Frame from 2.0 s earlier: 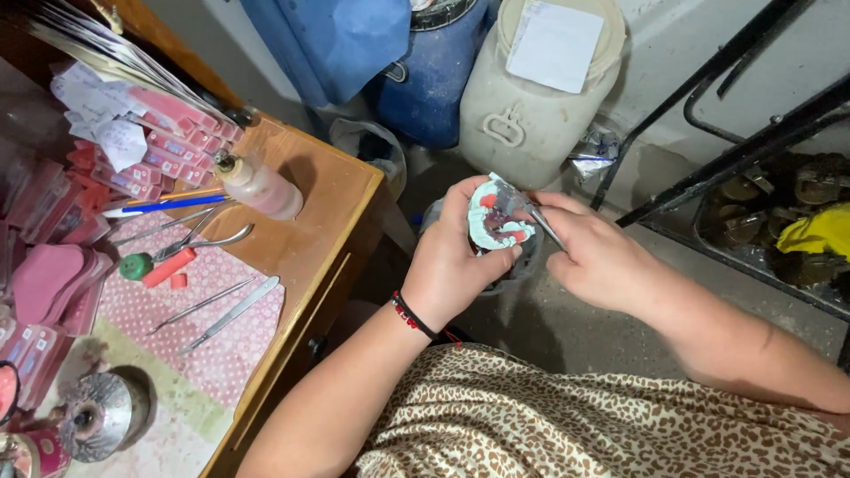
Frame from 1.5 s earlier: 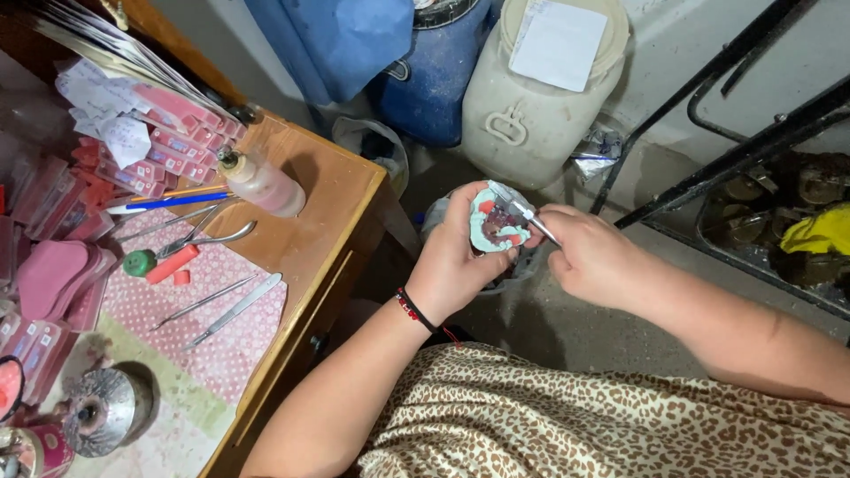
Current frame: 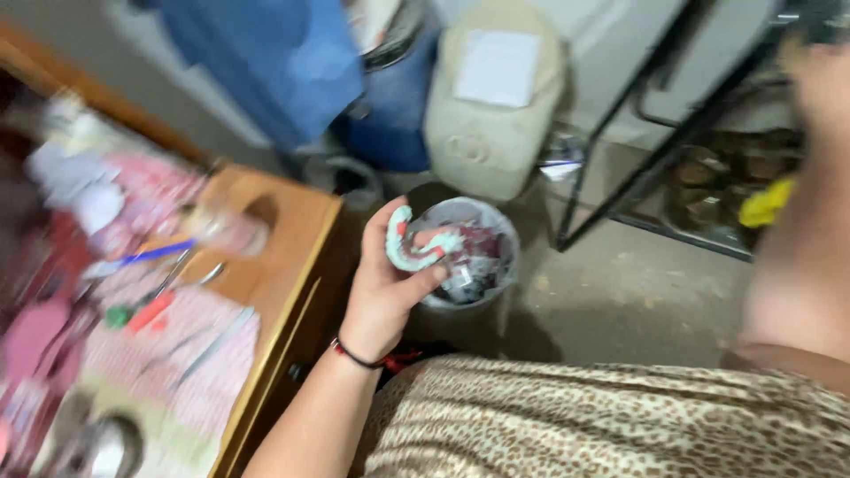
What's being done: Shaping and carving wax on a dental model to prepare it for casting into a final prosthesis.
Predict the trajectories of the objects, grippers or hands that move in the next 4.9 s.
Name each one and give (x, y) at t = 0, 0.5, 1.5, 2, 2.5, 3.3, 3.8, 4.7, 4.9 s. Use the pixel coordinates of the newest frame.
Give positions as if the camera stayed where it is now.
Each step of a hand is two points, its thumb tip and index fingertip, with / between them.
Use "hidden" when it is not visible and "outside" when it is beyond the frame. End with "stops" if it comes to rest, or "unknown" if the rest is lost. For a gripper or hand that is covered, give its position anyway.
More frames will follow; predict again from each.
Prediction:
horseshoe-shaped mint lower dental model: (412, 247) (228, 399) outside outside outside outside outside outside outside
plastic torch bottle with pink liquid: (228, 231) (228, 231) outside outside outside outside outside hidden hidden
left hand: (444, 272)/(407, 207) (268, 414)/(183, 366) outside outside outside outside outside outside outside
right hand: (791, 52)/(788, 44) (511, 94)/(524, 92) outside outside outside outside outside unknown

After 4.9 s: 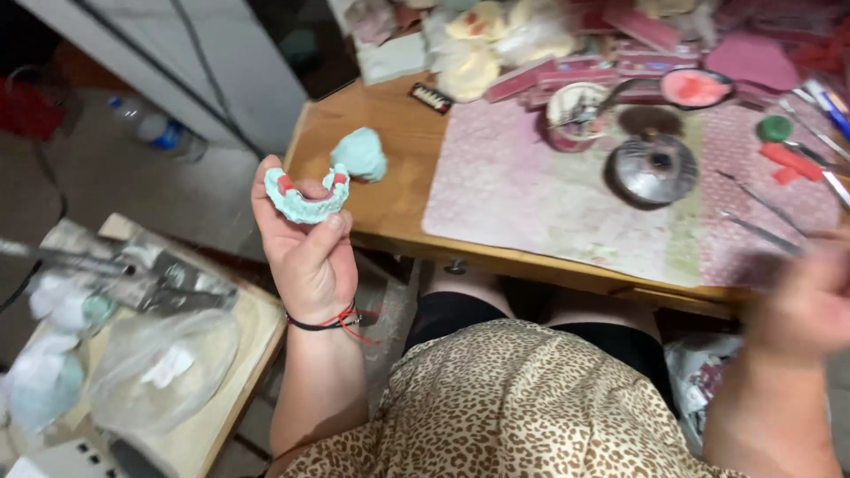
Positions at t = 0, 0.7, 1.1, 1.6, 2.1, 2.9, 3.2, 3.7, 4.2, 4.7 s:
horseshoe-shaped mint lower dental model: (307, 200) (185, 272) (203, 259) (233, 239) (177, 237) (353, 156) (314, 134) (343, 162) (330, 164) (336, 162)
mint upper dental model with pink wax plate and red rims: (360, 154) (339, 155) (371, 166) (495, 167) (512, 157) stops
left hand: (347, 214)/(269, 165) (220, 277)/(128, 248) (237, 267)/(151, 233) (269, 251)/(186, 211) (219, 245)/(119, 202) (339, 167)/(355, 146) (284, 153)/(317, 117) (321, 178)/(342, 151) (316, 176)/(322, 152) (322, 172)/(327, 158)

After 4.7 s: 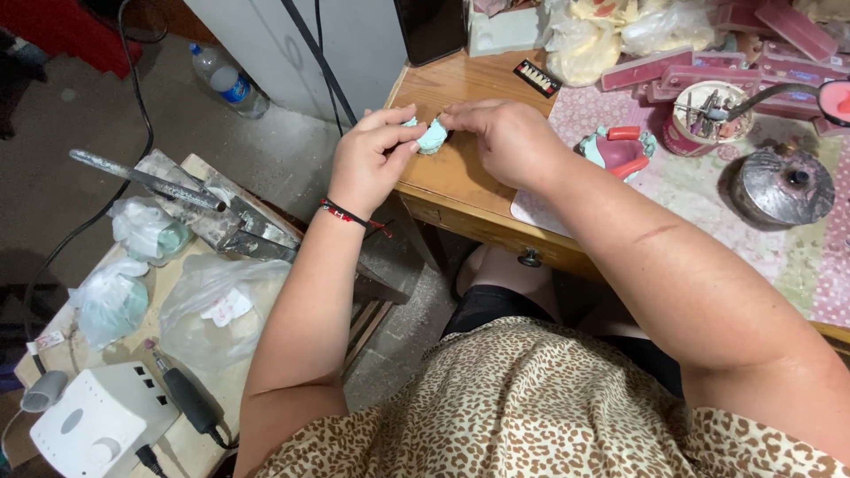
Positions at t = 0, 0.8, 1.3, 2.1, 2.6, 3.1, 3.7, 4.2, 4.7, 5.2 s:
mint upper dental model with pink wax plate and red rims: (618, 151) (618, 151) (618, 151) (618, 151) (618, 151) (615, 158) (674, 146) (785, 134) (770, 151) (753, 148)
round metal alcohol burner: (785, 187) (785, 187) (785, 187) (785, 187) (785, 187) (804, 178) (820, 164) stops
left hand: (415, 144)/(424, 131) (402, 148)/(422, 132) (553, 195)/(547, 130) (669, 211)/(644, 104) (665, 210)/(641, 109) (641, 196)/(613, 104) (698, 200)/(671, 87) (781, 191)/(820, 60) (756, 201)/(802, 89) (743, 196)/(793, 95)
right hand: (479, 130)/(443, 125) (485, 141)/(446, 127) (611, 216)/(597, 196) outside outside (797, 223)/outside outside outside outside outside

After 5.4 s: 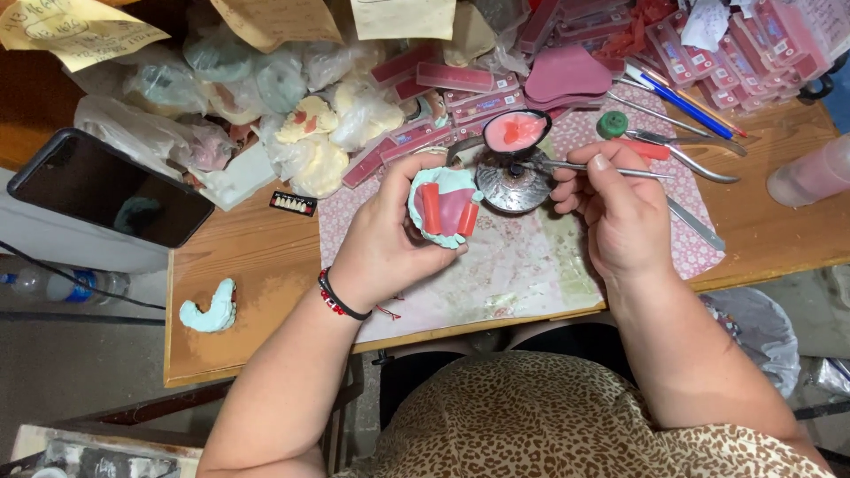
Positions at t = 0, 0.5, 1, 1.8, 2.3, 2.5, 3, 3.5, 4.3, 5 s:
mint upper dental model with pink wax plate and red rims: (445, 207) (446, 206) (439, 201) (473, 246) (451, 214) stops
left hand: (460, 248)/(438, 159) (454, 243)/(442, 151) (455, 242)/(431, 152) (471, 286)/(480, 205) (463, 255)/(449, 168) (465, 258)/(452, 171) stops

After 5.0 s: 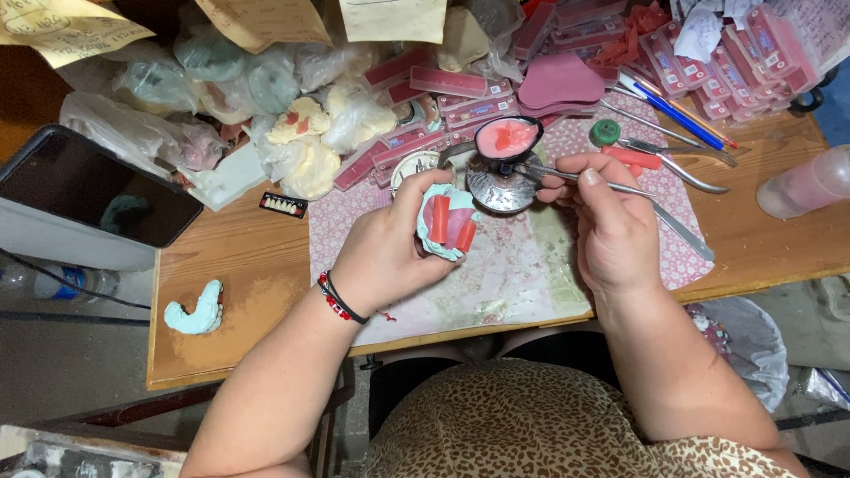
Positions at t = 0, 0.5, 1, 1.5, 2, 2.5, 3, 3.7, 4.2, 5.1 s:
thin metal wax carver: (584, 179) (584, 181) (583, 180) (583, 179) (583, 180) (582, 181) (582, 180) (582, 180) (563, 224) (547, 235)
right hand: (584, 176)/(563, 162) (584, 176)/(563, 162) (584, 175)/(563, 163) (584, 175)/(563, 162) (584, 176)/(563, 163) (583, 176)/(563, 163) (582, 176)/(563, 163) (582, 176)/(563, 164) (558, 223)/(539, 214) (538, 237)/(517, 230)

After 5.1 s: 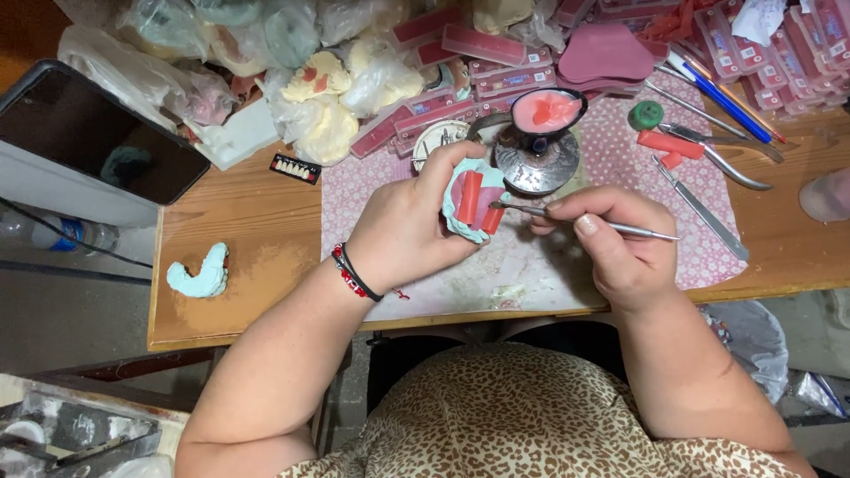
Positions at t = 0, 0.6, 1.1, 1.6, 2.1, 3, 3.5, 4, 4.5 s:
thin metal wax carver: (584, 220) (576, 235) (584, 220) (575, 237) (576, 237) (580, 231) (579, 235) (579, 233) (588, 239)
right hand: (574, 222)/(550, 213) (566, 239)/(542, 234) (573, 223)/(548, 214) (565, 240)/(541, 235) (564, 238)/(542, 234) (571, 232)/(547, 226) (566, 235)/(544, 230) (569, 232)/(547, 227) (574, 238)/(550, 231)

